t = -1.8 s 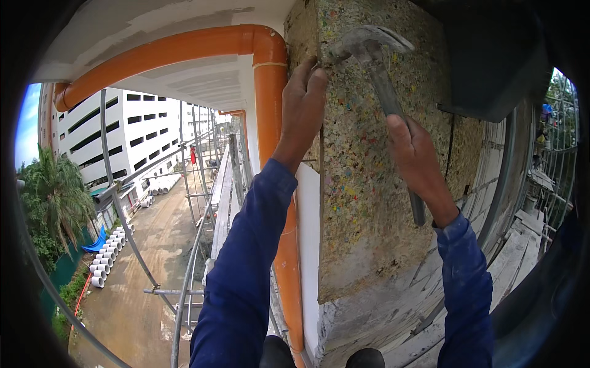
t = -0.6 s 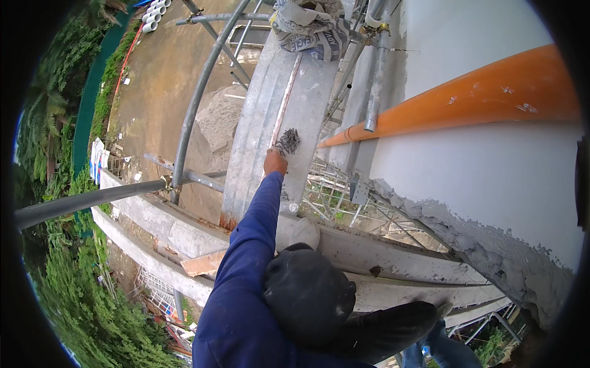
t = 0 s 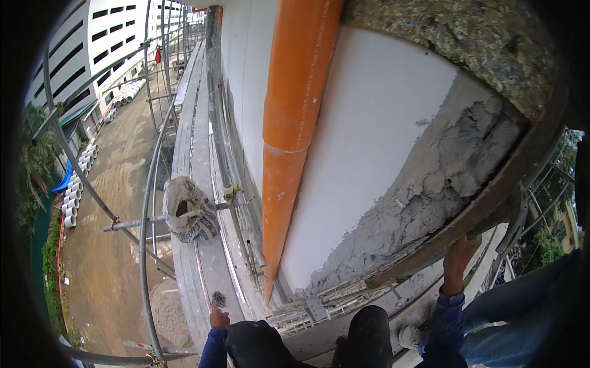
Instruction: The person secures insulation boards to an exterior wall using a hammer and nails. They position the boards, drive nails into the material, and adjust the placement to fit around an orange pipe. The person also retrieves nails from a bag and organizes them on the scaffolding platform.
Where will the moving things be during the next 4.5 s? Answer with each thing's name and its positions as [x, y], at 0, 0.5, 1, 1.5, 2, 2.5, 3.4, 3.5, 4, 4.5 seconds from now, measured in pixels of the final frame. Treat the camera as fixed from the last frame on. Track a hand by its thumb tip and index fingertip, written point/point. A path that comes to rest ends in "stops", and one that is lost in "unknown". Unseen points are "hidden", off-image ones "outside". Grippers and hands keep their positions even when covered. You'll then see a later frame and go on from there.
metal claw hammer: hidden [455, 193] [453, 215] [441, 262] [437, 286] [422, 285] [431, 284] [430, 282] [427, 282] [450, 268]
left hand: [227, 314]/[214, 306] [216, 235]/[219, 228] unknown
right hand: [464, 231]/[469, 219] [444, 220]/[446, 212] [443, 231]/[448, 221] [421, 283]/[426, 274] [434, 308]/[416, 288] [407, 301]/[412, 297] [423, 305]/[416, 294] [422, 303]/[413, 294] [413, 301]/[410, 298] [431, 299]/[429, 291]

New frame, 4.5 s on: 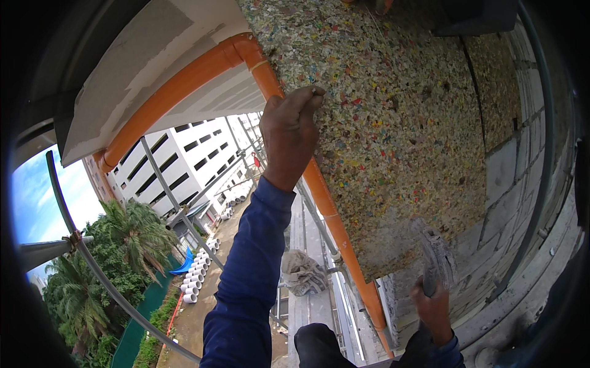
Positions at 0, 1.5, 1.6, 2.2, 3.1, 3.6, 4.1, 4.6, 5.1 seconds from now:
metal claw hammer: [433, 262] [397, 121] [417, 122] [386, 134] [398, 110] [446, 118] [415, 158] [418, 145] hidden
left hand: [315, 103]/[319, 95] [317, 109]/[323, 100] [318, 109]/[323, 99] [338, 152]/[317, 133] [344, 160]/[327, 140] [350, 159]/[331, 135] [357, 184]/[344, 166] [353, 222]/[339, 193] unknown
right hand: [412, 289]/[418, 284] [390, 174]/[396, 167] [403, 184]/[402, 174] [396, 180]/[401, 178] [396, 165]/[401, 167] [403, 159]/[409, 168] [412, 174]/[417, 182] [422, 174]/[421, 158] [488, 172]/[496, 156]

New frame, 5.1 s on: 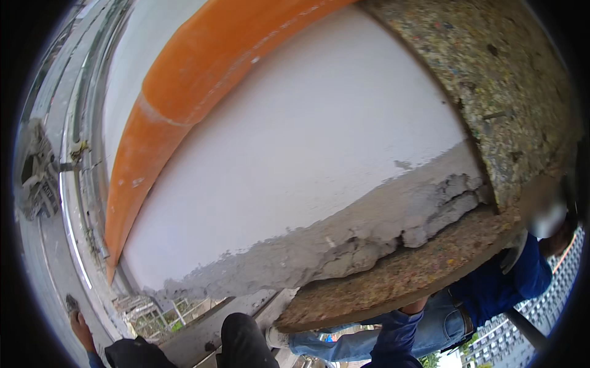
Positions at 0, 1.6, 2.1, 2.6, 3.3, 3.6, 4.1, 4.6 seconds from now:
metal claw hammer: hidden [504, 253] [464, 244] [391, 311] [289, 329] [304, 326] [310, 333] [308, 330]
right hand: [433, 257]/[423, 240] [442, 256]/[439, 248] [443, 244]/[427, 253] [376, 326]/[359, 320] [279, 331]/[285, 317] [296, 331]/[295, 321] [303, 337]/[298, 338] [304, 336]/[299, 331]

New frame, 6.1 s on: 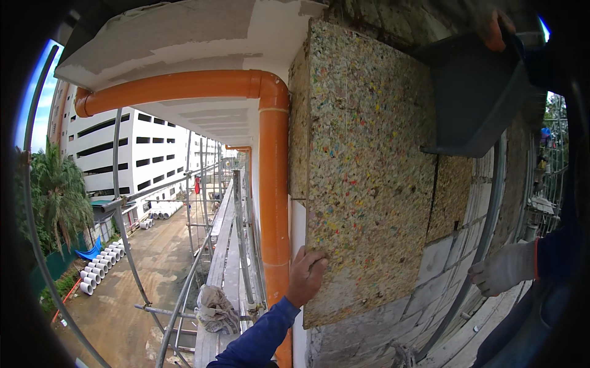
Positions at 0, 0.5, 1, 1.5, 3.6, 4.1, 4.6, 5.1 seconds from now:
metal claw hammer: [404, 357] [413, 357] [417, 355] [413, 357] hidden [378, 337] [372, 366] outside
thin plywood strip: hidden hidden hidden hidden outside [190, 357] [210, 333] [306, 352]
left hand: [324, 262]/[324, 257] [326, 262]/[327, 258] [323, 105]/[323, 106] [324, 94]/[322, 95] outside [181, 352]/[182, 350] [142, 274]/[149, 267] [255, 323]/[254, 302]
right hand: [388, 353]/[390, 354] [394, 352]/[397, 352] [388, 355]/[392, 354] [382, 358]/[386, 356] [363, 311]/[363, 303] [362, 331]/[378, 317] [351, 366]/[352, 364] outside

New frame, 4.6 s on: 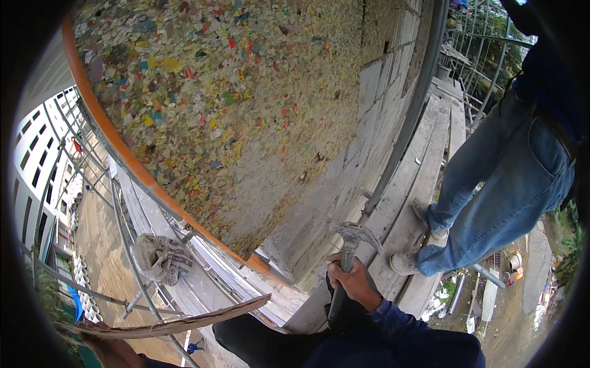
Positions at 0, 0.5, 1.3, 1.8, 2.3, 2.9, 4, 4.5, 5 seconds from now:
metal claw hammer: [348, 253] [344, 277] [423, 185] [428, 160] [399, 144] [370, 108] [370, 103] [390, 118] [402, 82]
thin plywood strip: [171, 326] [273, 309] [319, 237] [386, 205] [348, 54] [325, 31] [348, 28] [359, 30] [359, 23]
left hand: [86, 344]/[80, 328] [184, 360]/[150, 329] [304, 306]/[302, 302] [351, 253]/[357, 245] [353, 107]/[351, 103] [360, 63]/[354, 58] outside outside outside
right hand: [327, 265]/[324, 259] [325, 288]/[318, 279] [403, 195]/[404, 193] [430, 168]/[424, 152] [386, 146]/[385, 133] [358, 108]/[356, 100] [358, 105]/[355, 100] [380, 113]/[379, 111] [405, 83]/[389, 81]

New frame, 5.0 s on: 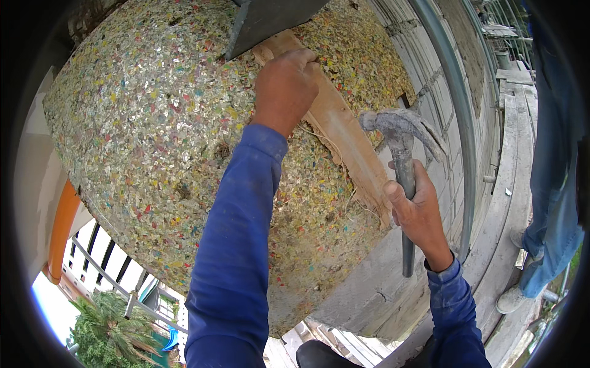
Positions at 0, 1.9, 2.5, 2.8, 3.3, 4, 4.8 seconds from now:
metal claw hammer: [404, 170] [394, 101] [381, 91] [375, 103] [373, 101] [371, 98] [411, 125]
thin plywood strip: [332, 120] [332, 117] [333, 115] [333, 118] [333, 117] [337, 119] [337, 131]
left hand: [313, 65]/[309, 59] [305, 45]/[302, 36] [306, 45]/[305, 38] [304, 46]/[304, 36] [305, 46]/[304, 39] [304, 44]/[300, 41] [304, 57]/[301, 45]
right hand: [394, 183]/[396, 168] [396, 79]/[376, 96] [383, 91]/[366, 90] [368, 108]/[358, 115] [386, 89]/[363, 98] [384, 83]/[364, 104] [411, 136]/[400, 156]

